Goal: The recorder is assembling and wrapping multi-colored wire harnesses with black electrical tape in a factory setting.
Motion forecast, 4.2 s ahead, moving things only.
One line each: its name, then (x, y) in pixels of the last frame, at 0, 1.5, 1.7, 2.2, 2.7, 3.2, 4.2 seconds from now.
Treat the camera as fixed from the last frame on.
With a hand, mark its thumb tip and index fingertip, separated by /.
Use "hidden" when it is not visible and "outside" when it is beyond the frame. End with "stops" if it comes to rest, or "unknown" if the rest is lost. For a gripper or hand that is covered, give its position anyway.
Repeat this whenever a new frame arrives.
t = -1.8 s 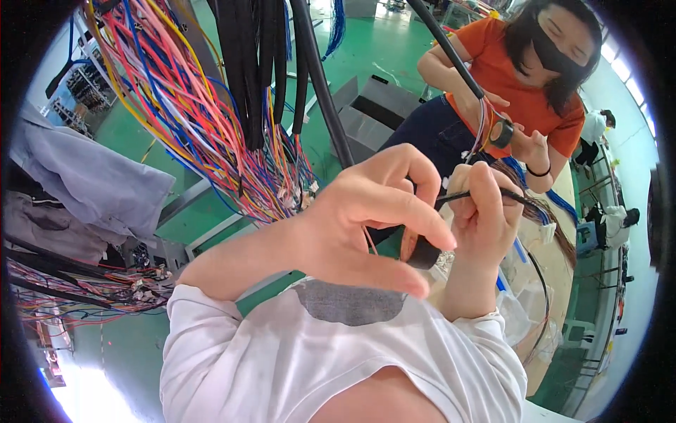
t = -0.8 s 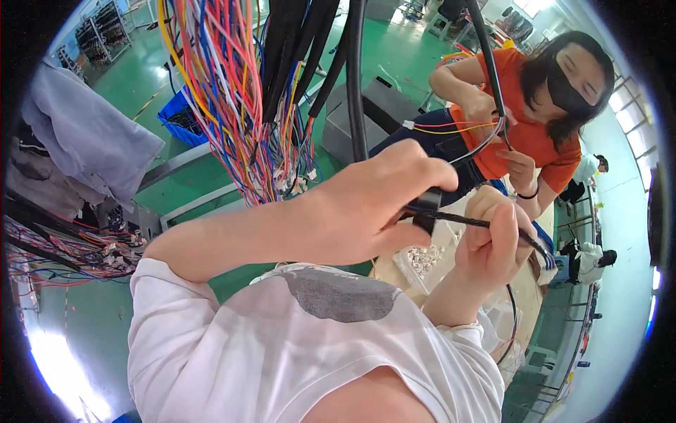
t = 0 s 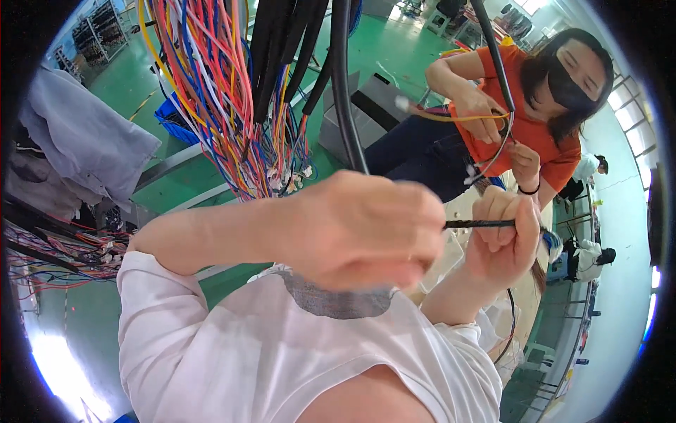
black electrical tape roll: hidden (438, 216) (439, 194) (436, 234) (434, 183) (426, 208) hidden
black-sleeved wire harness with white connectors: (465, 224) (465, 210) (457, 209) (480, 199) (461, 194) (468, 184) (414, 166)
left hand: (410, 282)/(419, 246) (427, 220)/(451, 188) (426, 210)/(462, 175) (444, 239)/(460, 210) (439, 205)/(453, 167) (432, 228)/(450, 188) (391, 189)/(393, 178)
right hand: (527, 199)/(509, 239) (492, 187)/(479, 219) (470, 205)/(464, 193) (511, 168)/(498, 205) (495, 172)/(476, 185) (498, 149)/(494, 187) (383, 198)/(389, 186)

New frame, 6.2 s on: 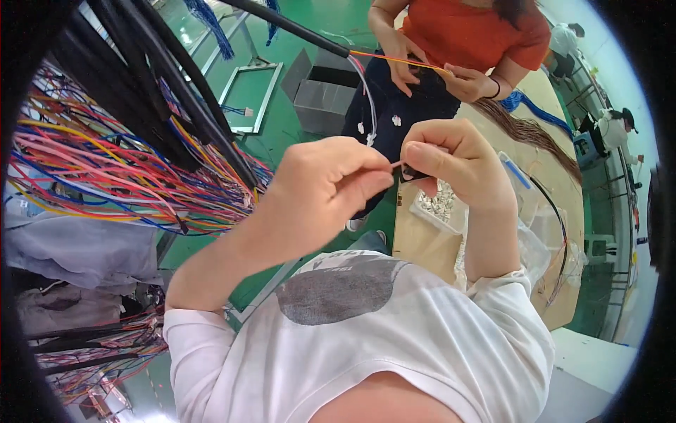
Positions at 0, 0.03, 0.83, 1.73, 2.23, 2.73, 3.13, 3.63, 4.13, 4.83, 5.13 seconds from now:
black electrical tape roll: (413, 172) (410, 173) (360, 172) (352, 189) (348, 198) (324, 183) (310, 174) (339, 188) (289, 173) (339, 206) (326, 162)
black-sleeved wire harness with white connectors: (395, 165) (396, 167) (358, 153) (360, 159) (352, 181) (349, 176) (331, 179) (344, 183) (337, 179) (337, 179) (344, 178)
left hand: (382, 182)/(382, 170) (383, 181)/(383, 171) (348, 183)/(360, 149) (352, 181)/(364, 155) (334, 174)/(332, 164) (352, 193)/(340, 185) (336, 191)/(324, 151) (348, 199)/(333, 184) (311, 187)/(314, 148) (344, 190)/(333, 186) (347, 193)/(328, 139)
right hand: (411, 147)/(412, 168) (410, 144)/(409, 165) (374, 163)/(386, 92) (360, 162)/(375, 98) (369, 172)/(355, 160) (355, 170)/(349, 165) (334, 183)/(326, 166) (346, 178)/(338, 158) (358, 154)/(356, 146) (335, 172)/(342, 161) (334, 171)/(352, 173)

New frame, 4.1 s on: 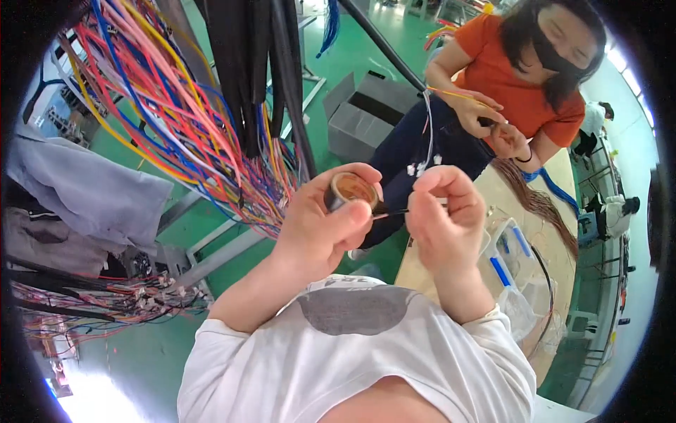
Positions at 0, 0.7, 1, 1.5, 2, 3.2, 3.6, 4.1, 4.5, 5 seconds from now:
black electrical tape roll: (353, 195) (387, 237) (383, 194) (377, 266) (362, 193) (395, 241) (389, 211) (413, 232) (416, 222) (420, 206)
black-sleeved wire harness with white connectors: (394, 213) (395, 212) (398, 214) (409, 224) (407, 217) (427, 201) (386, 165) (393, 185) (402, 214) (407, 207)
left hand: (375, 214)/(377, 179) (396, 224)/(387, 217) (396, 227)/(389, 174) (389, 287)/(391, 212) (382, 215)/(389, 175) (379, 252)/(396, 210) (388, 191)/(386, 193) (395, 213)/(379, 206) (401, 244)/(375, 242) (412, 253)/(383, 256)
right hand: (416, 195)/(416, 189) (399, 206)/(405, 199) (395, 205)/(408, 211) (434, 191)/(441, 211) (429, 198)/(439, 211) (453, 157)/(456, 180) (387, 214)/(401, 166) (394, 240)/(393, 230) (401, 266)/(411, 256) (436, 209)/(405, 204)

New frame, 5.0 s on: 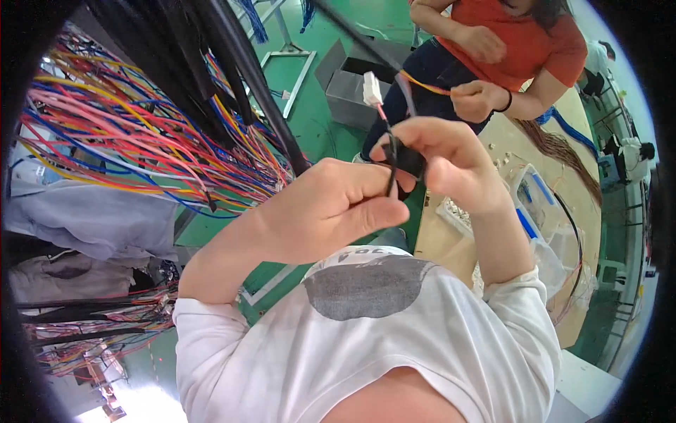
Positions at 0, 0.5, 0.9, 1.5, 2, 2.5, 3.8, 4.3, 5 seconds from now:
black electrical tape roll: (408, 161) (396, 135) (411, 143) (435, 155) (455, 166) (427, 179) hidden hidden hidden
black-sleeved wire harness with white connectors: (393, 164) (376, 115) (425, 85) (431, 209) (414, 188) (405, 205) (382, 162) (364, 139) (345, 160)
left hand: (405, 217)/(376, 223) (369, 137)/(352, 137) (391, 104)/(387, 96) (420, 220)/(426, 204) (398, 189)/(398, 187) (402, 196)/(406, 200) (375, 162)/(376, 170) (350, 154)/(353, 126) (332, 159)/(336, 134)
right hand: (423, 163)/(394, 161) (393, 121)/(394, 139) (343, 189)/(351, 169) (422, 229)/(424, 214) (453, 179)/(441, 162) (435, 180)/(423, 181) (393, 170)/(398, 165) (380, 135)/(369, 149) (360, 144)/(356, 148)

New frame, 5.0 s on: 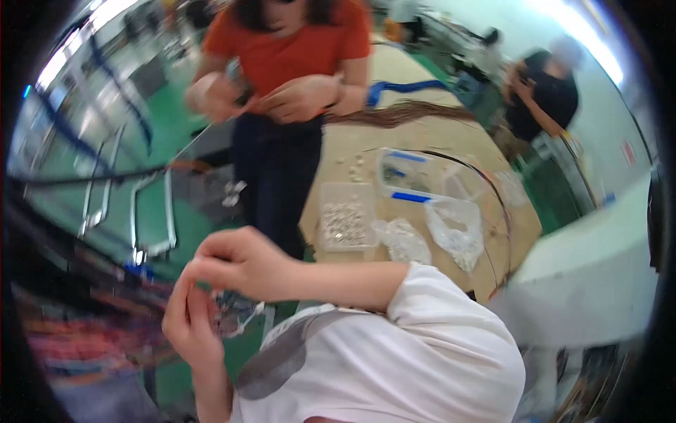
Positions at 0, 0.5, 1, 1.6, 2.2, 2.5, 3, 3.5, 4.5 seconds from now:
black electrical tape roll: hidden (237, 277) (235, 263) (227, 282) (220, 300) (210, 293) (194, 280) (248, 297) (178, 312)
black-sleeved wire harness with white connectors: (201, 283) (205, 260) (221, 259) (223, 265) (219, 286) (224, 289) (227, 289) (230, 289) (214, 311)
left hand: (193, 288)/(187, 266) (207, 275)/(207, 255) (223, 276)/(217, 253) (218, 282)/(215, 267) (201, 289)/(192, 275) (225, 295)/(213, 288) (211, 301)/(214, 264) (249, 303)/(236, 294) (182, 323)/(191, 285)
right hand: (198, 269)/(202, 270) (246, 277)/(223, 268) (230, 262)/(230, 181) (234, 267)/(211, 230) (232, 270)/(211, 260) (231, 258)/(215, 250) (229, 275)/(217, 255) (231, 280)/(205, 265) (218, 278)/(210, 266)

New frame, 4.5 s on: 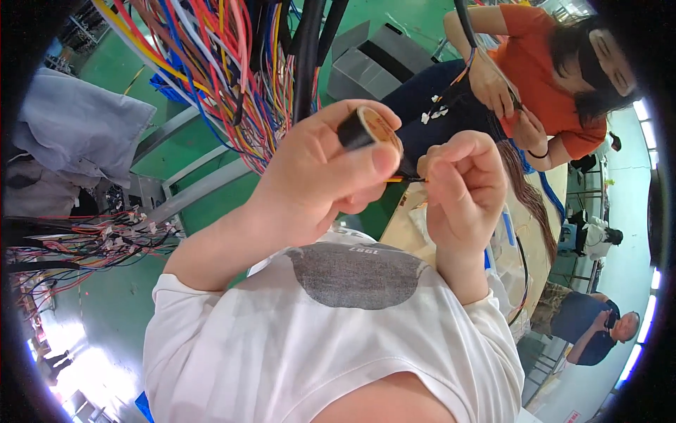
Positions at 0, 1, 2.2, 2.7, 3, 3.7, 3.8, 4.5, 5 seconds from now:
black electrical tape roll: (370, 135) (396, 238) (422, 161) (410, 184) (395, 140) (426, 166) hidden hidden hidden
black-sleeved wire harness with white connectors: (408, 180) (439, 190) (457, 192) (458, 185) (454, 173) (450, 106) (441, 90) (421, 116) (466, 160)
left hand: (400, 158)/(399, 130) (401, 279)/(430, 178) (445, 210)/(442, 143) (426, 214)/(438, 152) (426, 180)/(426, 112) (432, 159)/(425, 146) (426, 136)/(417, 122) (408, 154)/(397, 134) (450, 200)/(423, 193)
right hand: (443, 163)/(455, 148) (481, 160)/(486, 146) (509, 169)/(515, 144) (521, 167)/(528, 128) (507, 146)/(507, 115) (496, 98)/(482, 77) (485, 90)/(463, 60) (400, 149)/(396, 155) (432, 193)/(433, 196)

